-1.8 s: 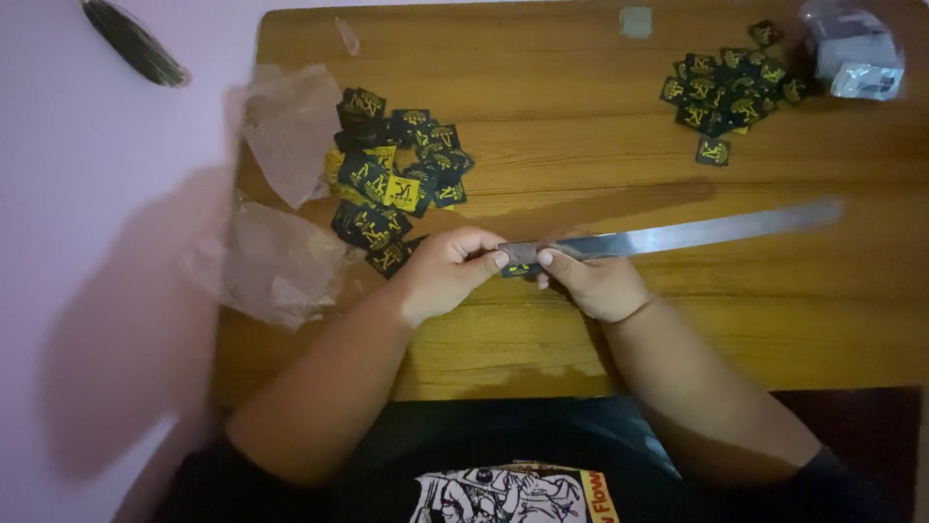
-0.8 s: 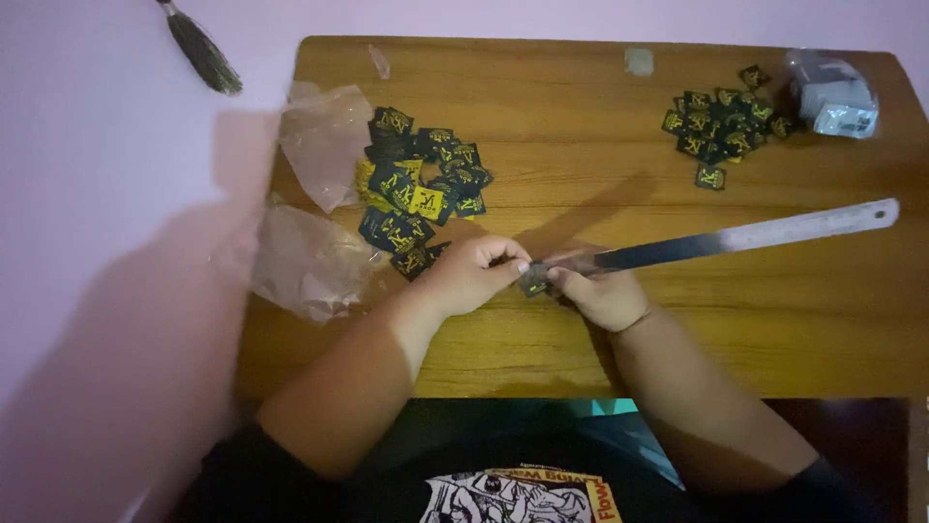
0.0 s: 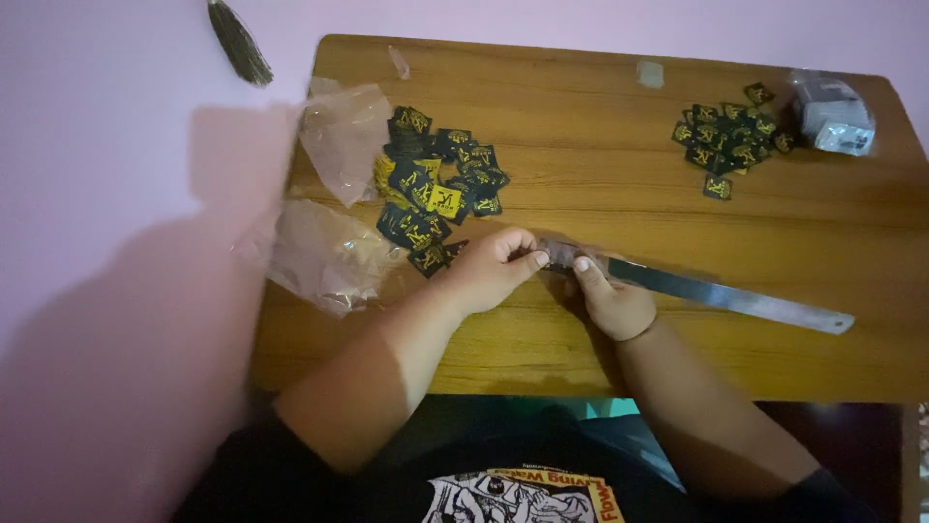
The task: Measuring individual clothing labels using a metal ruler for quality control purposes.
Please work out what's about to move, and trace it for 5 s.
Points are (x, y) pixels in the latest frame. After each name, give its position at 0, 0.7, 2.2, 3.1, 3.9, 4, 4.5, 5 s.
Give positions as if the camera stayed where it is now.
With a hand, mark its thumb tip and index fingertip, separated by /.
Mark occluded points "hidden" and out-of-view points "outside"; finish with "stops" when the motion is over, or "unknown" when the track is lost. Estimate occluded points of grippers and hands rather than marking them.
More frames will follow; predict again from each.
long metal ruler: (694, 291) (763, 266) (849, 288) (840, 280) (722, 209) (714, 205) (725, 213) (721, 212)
black and yellow clothing label: (557, 257) (601, 212) (743, 179) stops
black and yellow clothing label: hidden hidden hidden (470, 189) (580, 184) (583, 183) (586, 204) (589, 206)
left hand: (540, 258)/(537, 261) (539, 268)/(539, 262) (450, 212)/(456, 222) (476, 197)/(468, 184) (581, 193)/(573, 191) (584, 199)/(579, 192) (574, 208)/(574, 206) (571, 203)/(573, 200)
right hand: (558, 239)/(554, 257) (625, 219)/(605, 221) (780, 241)/(775, 244) (735, 238)/(729, 254) (631, 206)/(624, 211) (623, 202)/(611, 213) (608, 194)/(600, 209) (607, 197)/(596, 214)

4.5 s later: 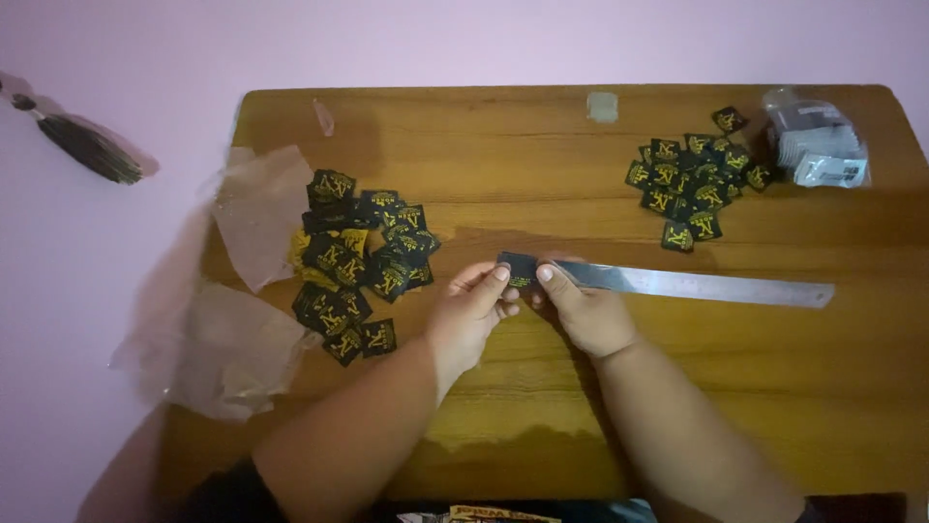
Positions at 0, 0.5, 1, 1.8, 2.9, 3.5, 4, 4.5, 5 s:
long metal ruler: (668, 285) (664, 283) (668, 283) (670, 286) (674, 284) (689, 275) (684, 274) (697, 281) (691, 287)
right hand: (538, 264)/(533, 277) (538, 266)/(530, 282) (533, 268)/(531, 272) (539, 270)/(535, 281) (528, 281)/(533, 276) (539, 276)/(537, 271) (538, 279)/(539, 271) (537, 277)/(534, 271) (534, 272)/(531, 269)

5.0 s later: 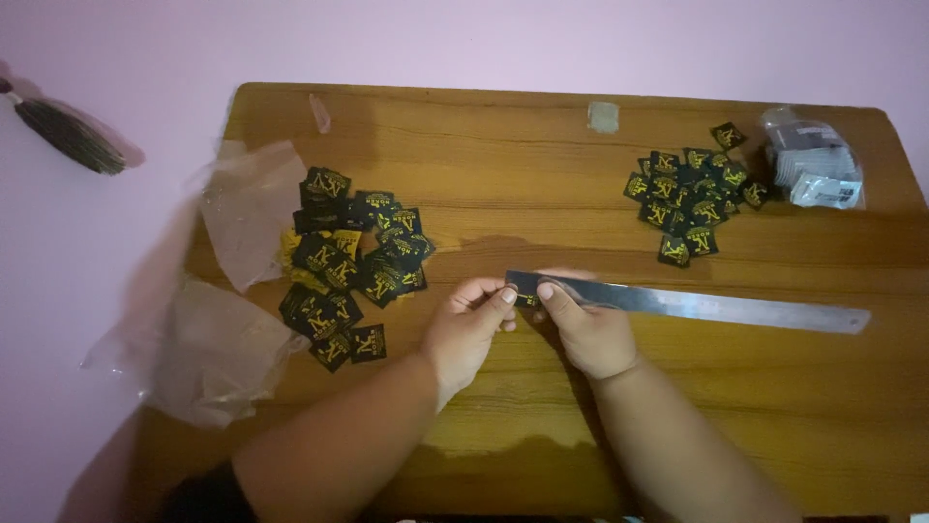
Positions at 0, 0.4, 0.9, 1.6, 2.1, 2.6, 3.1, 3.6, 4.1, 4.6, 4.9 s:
long metal ruler: (688, 305) (686, 302) (686, 301) (688, 307) (689, 305) (692, 306) (786, 308) (796, 299) (755, 287) (755, 288) (742, 288)
black and yellow clothing label: (524, 289) (523, 291) (525, 295) (515, 287) (517, 295) (516, 288) (617, 221) hidden hidden hidden hidden
black and yellow clothing label: hidden hidden hidden hidden hidden (415, 251) (415, 251) (415, 251) (415, 249) (387, 226) (388, 215)
left hand: (511, 297)/(515, 291) (508, 296)/(511, 287) (531, 312)/(527, 301) (504, 289)/(505, 282) (505, 295)/(507, 287) (505, 295)/(507, 284) (516, 313)/(517, 299) (418, 266)/(389, 231) (415, 255)/(400, 237) (393, 236)/(382, 216) (385, 227)/(382, 221)
right hand: (530, 283)/(527, 279) (538, 288)/(532, 282) (540, 290)/(535, 271) (527, 279)/(523, 267) (534, 292)/(525, 282) (531, 298)/(533, 287) (654, 231)/(660, 226) (671, 230)/(674, 215) (628, 245)/(630, 229) (590, 258)/(590, 243) (571, 269)/(571, 259)

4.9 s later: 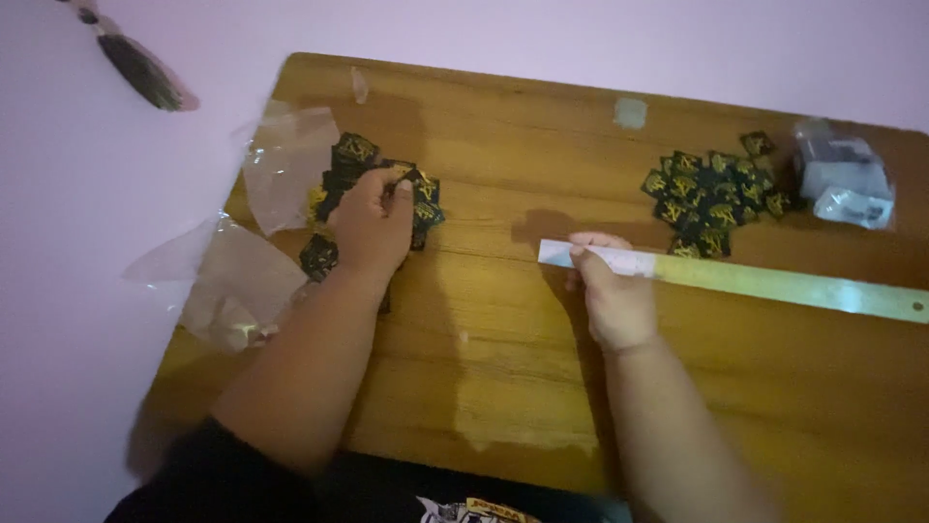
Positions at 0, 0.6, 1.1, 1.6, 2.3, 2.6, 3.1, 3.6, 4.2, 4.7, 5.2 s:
long metal ruler: (740, 280) (705, 275) (701, 277) (681, 285) (674, 287) (661, 284) (675, 287) (667, 287) (677, 290) (685, 264) (685, 283)
black and yellow clothing label: (404, 176) (394, 188) (387, 185) (487, 239) (521, 271) (523, 265) (526, 266) (522, 269) (522, 269) (518, 275) (520, 276)
left hand: (399, 186)/(397, 181) (400, 180)/(404, 176) (391, 188)/(396, 186) (475, 239)/(479, 230) (505, 263)/(511, 260) (503, 268)/(505, 260) (507, 268)/(514, 261) (508, 266)/(511, 260) (506, 265)/(513, 251) (514, 278)/(519, 261) (506, 266)/(509, 264)
right hand: (573, 248)/(575, 239) (567, 254)/(569, 239) (550, 265)/(554, 248) (535, 274)/(547, 245) (529, 268)/(530, 266) (535, 266)/(536, 266) (538, 269)/(535, 278) (537, 275)/(542, 271) (532, 267)/(531, 279) (516, 279)/(518, 273) (538, 267)/(535, 282)

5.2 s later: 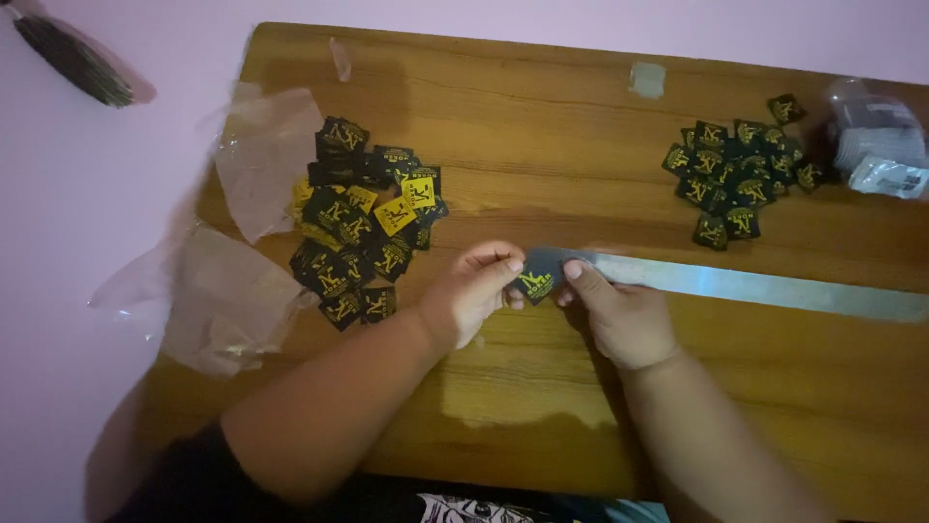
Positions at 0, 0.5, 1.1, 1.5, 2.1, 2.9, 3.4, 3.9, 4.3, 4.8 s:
long metal ruler: (729, 285) (697, 283) (710, 285) (727, 290) (733, 293) (741, 280) (729, 290) (733, 292) (744, 290) (721, 290)
black and yellow clothing label: (539, 278) (532, 253) (541, 265) (544, 267) (545, 270) (532, 276) (543, 271) (544, 274) stops
right hand: (560, 269)/(556, 285) (569, 269)/(565, 267) (559, 278)/(558, 294) (556, 264)/(556, 272) (565, 269)/(567, 262) (538, 283)/(537, 270) (558, 275)/(556, 264) (560, 270)/(558, 257) (547, 273)/(547, 261) (549, 268)/(546, 273)

